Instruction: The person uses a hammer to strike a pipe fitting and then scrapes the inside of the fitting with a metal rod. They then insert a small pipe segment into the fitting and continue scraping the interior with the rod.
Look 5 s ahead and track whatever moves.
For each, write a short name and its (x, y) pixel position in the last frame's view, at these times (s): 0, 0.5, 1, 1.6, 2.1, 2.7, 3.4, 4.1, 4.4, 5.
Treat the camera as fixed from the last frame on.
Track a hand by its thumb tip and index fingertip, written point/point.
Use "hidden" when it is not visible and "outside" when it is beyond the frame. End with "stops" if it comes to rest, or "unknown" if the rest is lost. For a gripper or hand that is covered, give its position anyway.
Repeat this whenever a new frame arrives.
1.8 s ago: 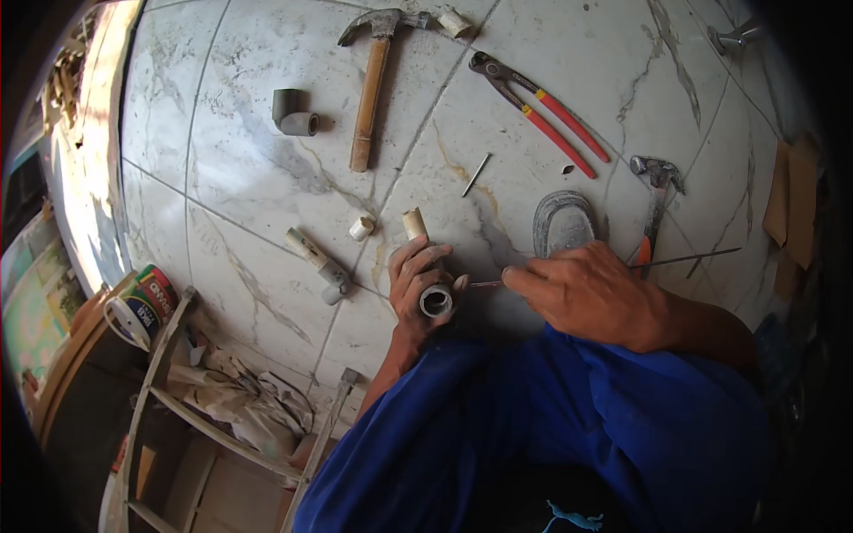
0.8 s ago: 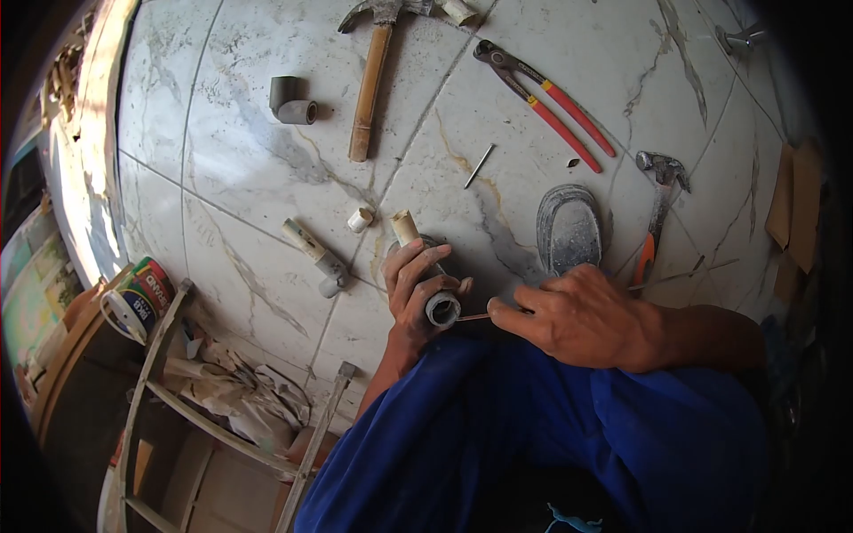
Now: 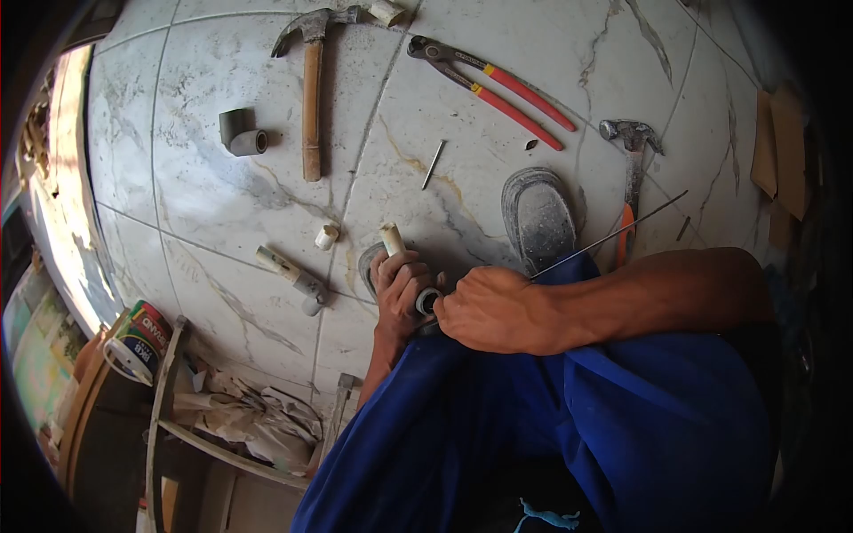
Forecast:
grey elbow fitting with white pipe stub: (422, 293) (427, 289) (432, 267) (400, 291) (408, 308) (413, 303) (413, 294) (414, 292) (414, 294) (429, 238)
orange and black hacksaw blade: (553, 266) (559, 260) (563, 249) (535, 253) (539, 256) (541, 265) (531, 248) (536, 247) (540, 249) (563, 159)
left hand: (437, 271)/(429, 275) (441, 268)/(431, 271) (433, 266)/(427, 252) (408, 299)/(389, 277) (407, 323)/(394, 308) (404, 323)/(391, 294) (400, 308)/(389, 296) (398, 303)/(384, 299) (408, 306)/(388, 294) (451, 242)/(428, 226)
right hand: (461, 313)/(469, 307) (472, 293)/(473, 280) (486, 268)/(481, 256) (446, 287)/(449, 269) (453, 301)/(458, 281) (449, 303)/(452, 288) (448, 295)/(449, 287) (455, 296)/(454, 286) (460, 298)/(456, 290) (541, 152)/(544, 139)

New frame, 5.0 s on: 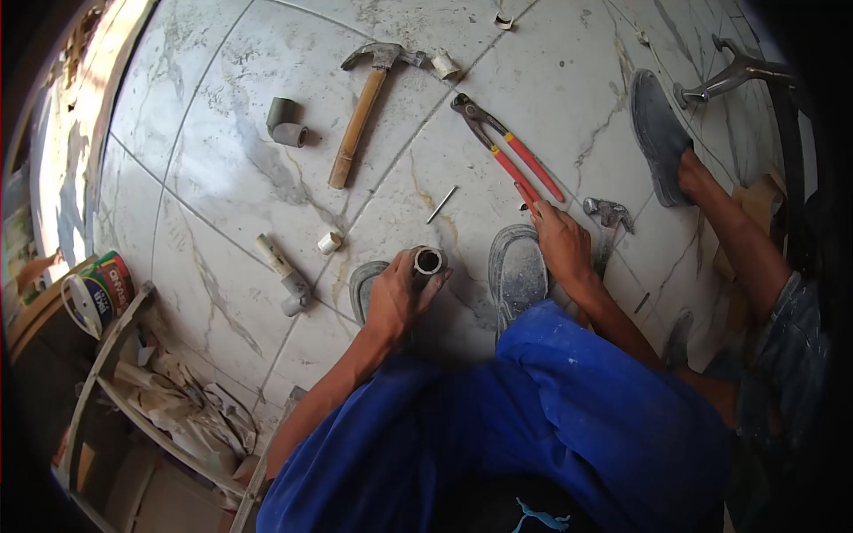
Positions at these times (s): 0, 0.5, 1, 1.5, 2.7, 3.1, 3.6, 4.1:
grey elbow fitting with white pipe stub: (426, 264) (445, 252) (447, 254) (420, 233) (387, 288) (394, 286) hidden hidden
left hand: (445, 271)/(428, 254) (448, 262)/(435, 236) (443, 265)/(436, 232) (408, 234)/(405, 201) (397, 297)/(376, 282) (398, 308)/(391, 270) (397, 292)/(399, 273) (395, 284)/(387, 269)
right hand: (533, 214)/(538, 203) (504, 214)/(505, 205) (449, 266)/(439, 232) (429, 240)/(421, 210) (414, 294)/(406, 286) (419, 286)/(404, 278) (433, 213)/(431, 208) (463, 193)/(459, 190)

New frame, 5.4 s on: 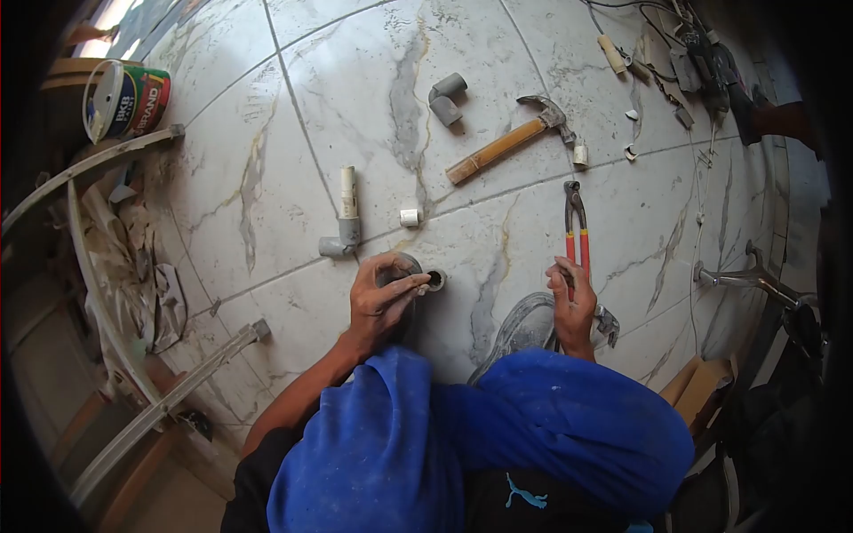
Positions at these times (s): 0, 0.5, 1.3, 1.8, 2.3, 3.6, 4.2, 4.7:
long steel nail: (424, 285) (437, 308) (436, 294) (439, 290) (439, 288) (444, 280) (436, 286) hidden
claw hammer with orange and grey handle: (605, 329) (601, 334) (682, 373) (635, 359) (521, 369) (556, 313) (542, 353) (507, 344)
left hand: (419, 289)/(426, 276) (427, 304)/(446, 290) (422, 291)/(442, 280) (424, 285)/(447, 275) (425, 285)/(446, 275) (435, 276)/(446, 267) (422, 284)/(441, 277) (420, 291)/(444, 270)
right hand: (552, 272)/(556, 256) (597, 331)/(604, 331) (663, 360)/(678, 361) (612, 364)/(631, 346) (513, 367)/(520, 349) (530, 325)/(534, 307) (516, 357)/(538, 333) (503, 344)/(512, 326)

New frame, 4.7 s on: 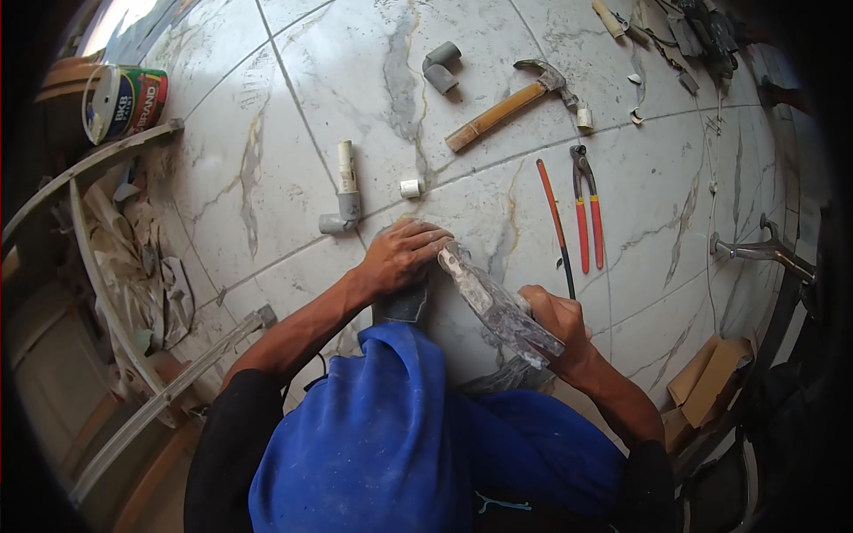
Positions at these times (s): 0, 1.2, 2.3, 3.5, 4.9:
claw hammer with orange and grey handle: (517, 313) (552, 309) (494, 272) (499, 299) (567, 280)
left hand: (425, 264)/(449, 240) (425, 260)/(444, 246) (430, 245)/(443, 234) (432, 246)/(449, 237) (446, 242)/(438, 215)
right hand: (513, 314)/(521, 292) (539, 318)/(543, 298) (492, 292)/(506, 254) (500, 305)/(515, 288) (549, 284)/(557, 275)

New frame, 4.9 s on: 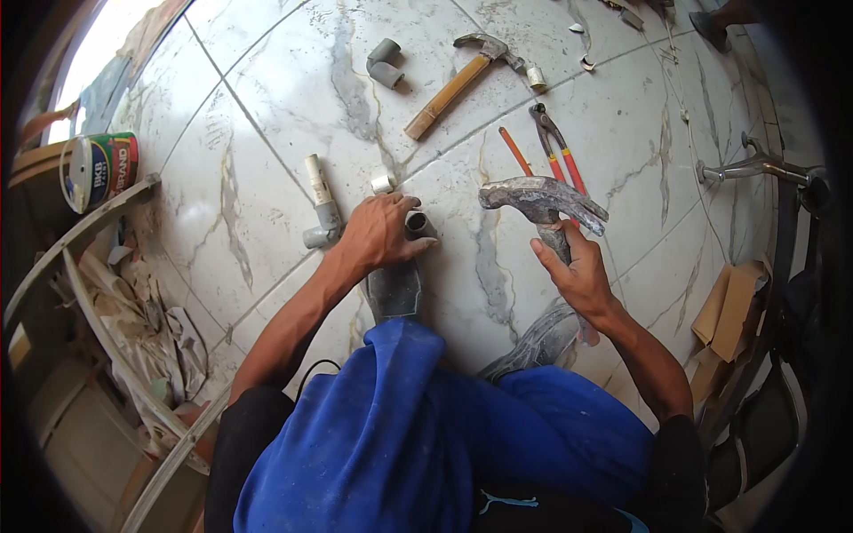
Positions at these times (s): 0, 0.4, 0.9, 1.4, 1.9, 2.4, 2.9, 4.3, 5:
grey elbow fitting with white pipe stub: (416, 223) (430, 235) stops
long steel nail: hidden hidden hidden (446, 278) (436, 247) (441, 260) (438, 252) (435, 263) (438, 251)
claw hammer with orange and grey handle: (553, 233) (556, 246) (551, 239) (558, 244) (554, 255) (524, 329) (522, 319) (552, 290) (511, 327)
left hand: (426, 227)/(413, 204) (432, 248)/(418, 225) (441, 244)/(428, 223) (439, 279)/(450, 259) (436, 265)/(448, 253) (435, 251)/(441, 241) (435, 245)/(437, 233) (426, 260)/(442, 242) (432, 252)/(441, 234)
right hand: (535, 241)/(543, 232) (538, 255)/(542, 243) (531, 247)/(536, 226) (543, 249)/(543, 236) (539, 262)/(538, 251) (529, 308)/(532, 296) (524, 295)/(527, 284) (534, 296)/(544, 270) (510, 308)/(510, 295)

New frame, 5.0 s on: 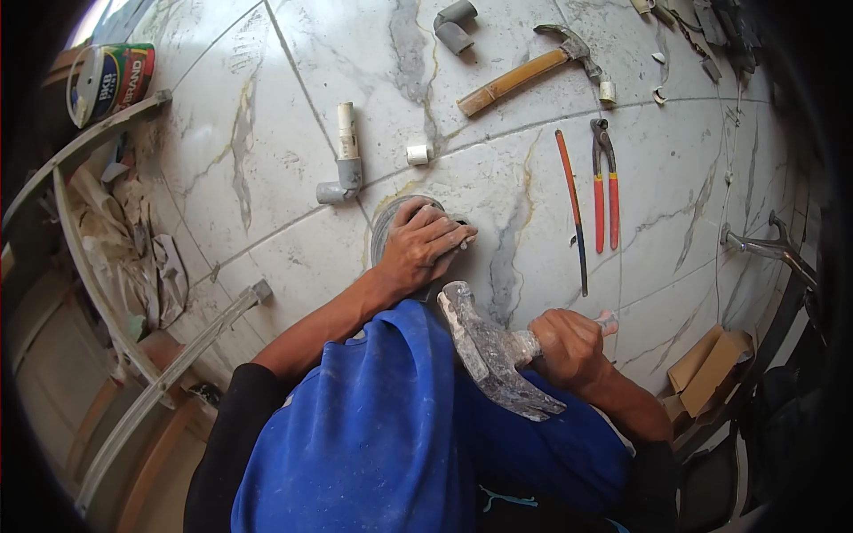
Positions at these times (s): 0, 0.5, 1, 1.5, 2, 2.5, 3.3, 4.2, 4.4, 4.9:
grey elbow fitting with white pipe stub: (461, 227) (461, 227) (461, 227) (461, 227) (461, 227) (461, 227) (461, 227) (461, 227) (457, 220) (475, 191)
long steel nail: (464, 244) hidden hidden hidden hidden (452, 216) (452, 232) (404, 152) (403, 166) (403, 166)
claw hammer with orange and grey handle: (524, 349) (526, 297) (557, 289) (524, 260) (549, 284) (576, 277) (586, 247) (598, 213) (595, 213) (590, 209)
left hand: (457, 242)/(473, 227) (452, 233)/(471, 218) (458, 230)/(472, 213) (452, 220)/(459, 206) (453, 230)/(461, 213) (455, 219)/(461, 207) (456, 236)/(463, 225) (443, 201)/(430, 158) (453, 234)/(454, 199) (496, 202)/(483, 159)
right hand: (527, 329)/(533, 319) (526, 303)/(538, 286) (542, 297)/(553, 275) (524, 270)/(541, 255) (519, 301)/(541, 278) (547, 303)/(548, 279) (558, 266)/(565, 248) (596, 233)/(610, 218) stops

